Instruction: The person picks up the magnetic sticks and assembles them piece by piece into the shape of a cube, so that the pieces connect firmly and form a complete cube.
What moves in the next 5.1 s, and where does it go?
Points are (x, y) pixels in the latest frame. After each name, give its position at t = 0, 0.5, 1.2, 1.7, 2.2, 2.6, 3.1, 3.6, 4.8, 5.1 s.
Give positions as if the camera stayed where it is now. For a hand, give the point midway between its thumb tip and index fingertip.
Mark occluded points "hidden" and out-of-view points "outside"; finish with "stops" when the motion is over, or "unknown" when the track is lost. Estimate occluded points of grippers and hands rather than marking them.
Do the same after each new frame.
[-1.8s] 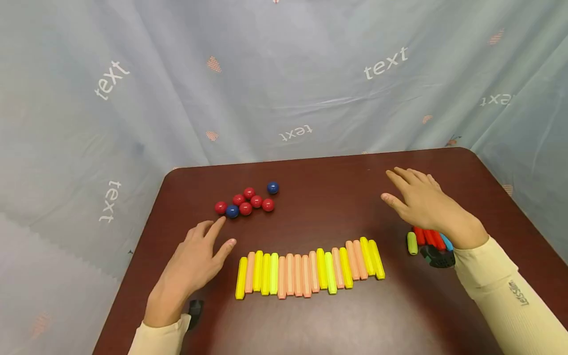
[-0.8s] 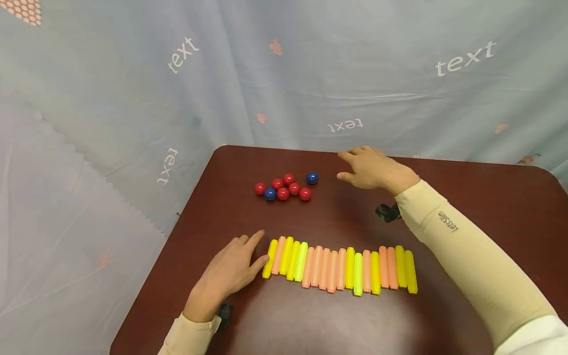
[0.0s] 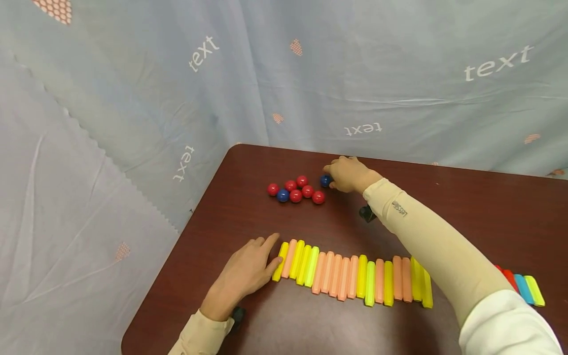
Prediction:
blue magnetic ball: (326, 181) (325, 183) (328, 186) (338, 176) (346, 175) (345, 183) (345, 192) (344, 199) (344, 204) (345, 205)
yellow magnetic stick: (280, 261) (281, 262) (278, 253) (289, 233) (314, 212) (329, 207) (337, 210) (339, 224) stops
left hand: (268, 248) (270, 248) (267, 245) (277, 232) (300, 214) (315, 208) (322, 210) (330, 203) (332, 205) (334, 206)
right hand: (315, 179) (312, 182) (315, 185) (323, 179) (329, 176) (329, 185) (330, 193) (327, 191) (325, 195) (344, 194)

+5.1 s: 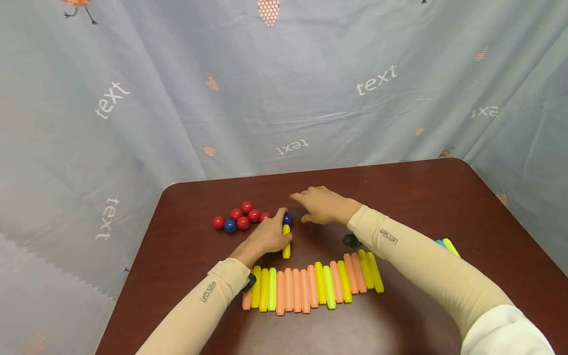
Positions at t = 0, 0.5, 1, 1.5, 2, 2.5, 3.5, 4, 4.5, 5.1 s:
yellow magnetic stick: (375, 272) (375, 272) (375, 272) (381, 265) (373, 241) (335, 214) (299, 218) stops
right hand: (285, 208) (346, 219) (357, 253) (357, 247) (360, 239) (323, 215) (288, 217) stops

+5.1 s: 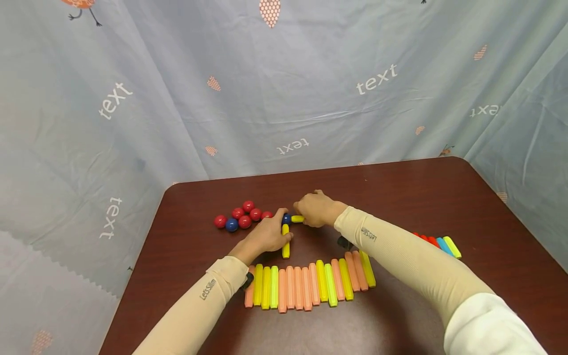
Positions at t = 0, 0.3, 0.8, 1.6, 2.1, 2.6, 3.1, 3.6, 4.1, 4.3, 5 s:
red magnetic ball: (267, 215) (267, 215) (267, 215) (265, 218) (265, 218) (271, 209) (315, 202) (327, 213) (322, 214) stops
right hand: (290, 218) (286, 205) (262, 200) (254, 214) (254, 215) (260, 210) (303, 203) (316, 213) (310, 215) stops

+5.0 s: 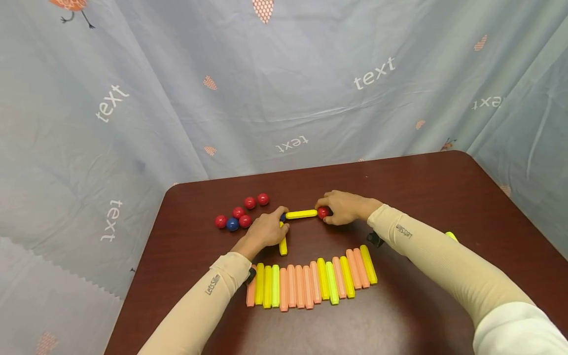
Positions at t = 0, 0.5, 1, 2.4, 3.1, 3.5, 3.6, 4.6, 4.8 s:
yellow magnetic stick: (368, 264) (368, 264) (368, 264) (368, 264) (368, 264) (370, 262) (373, 261) (331, 227) (325, 230)
right hand: (308, 215) (306, 216) (301, 214) (300, 207) (345, 240) (351, 245) (352, 243) (319, 211) (314, 211)

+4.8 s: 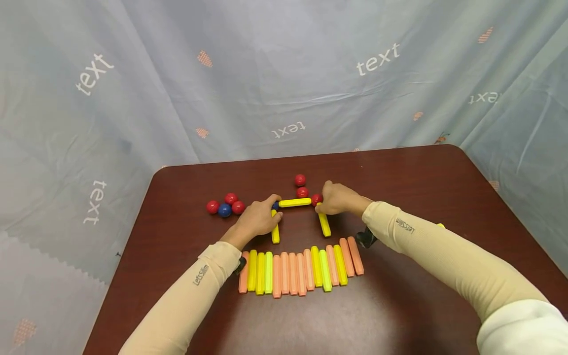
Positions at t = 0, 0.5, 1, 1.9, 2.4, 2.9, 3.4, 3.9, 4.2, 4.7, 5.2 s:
yellow magnetic stick: (275, 227) (276, 227) (275, 227) (274, 227) (274, 226) (275, 226) (273, 213) (272, 212) (272, 212) (273, 214) (274, 220)
red magnetic ball: (300, 180) (300, 180) (300, 180) (321, 172) (312, 178) (284, 227) (273, 247) (274, 250) (274, 250) hidden hidden
right hand: (311, 201) (310, 204) (312, 188) (309, 179) (299, 187) (273, 233) (260, 249) (260, 249) (261, 249) (260, 253) (261, 255)

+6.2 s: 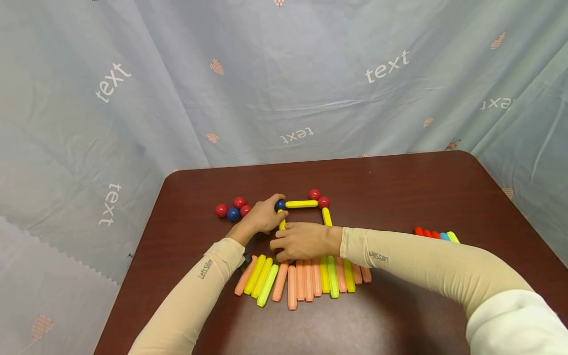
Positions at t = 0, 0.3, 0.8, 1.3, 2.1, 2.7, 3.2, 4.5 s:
peach magnetic stick: (366, 274) (366, 274) (366, 274) (368, 259) (371, 237) (304, 241) (298, 243) (310, 243)
right hand: (273, 257) (273, 252) (316, 196) (349, 241) (356, 236) (292, 239) (287, 244) (302, 188)

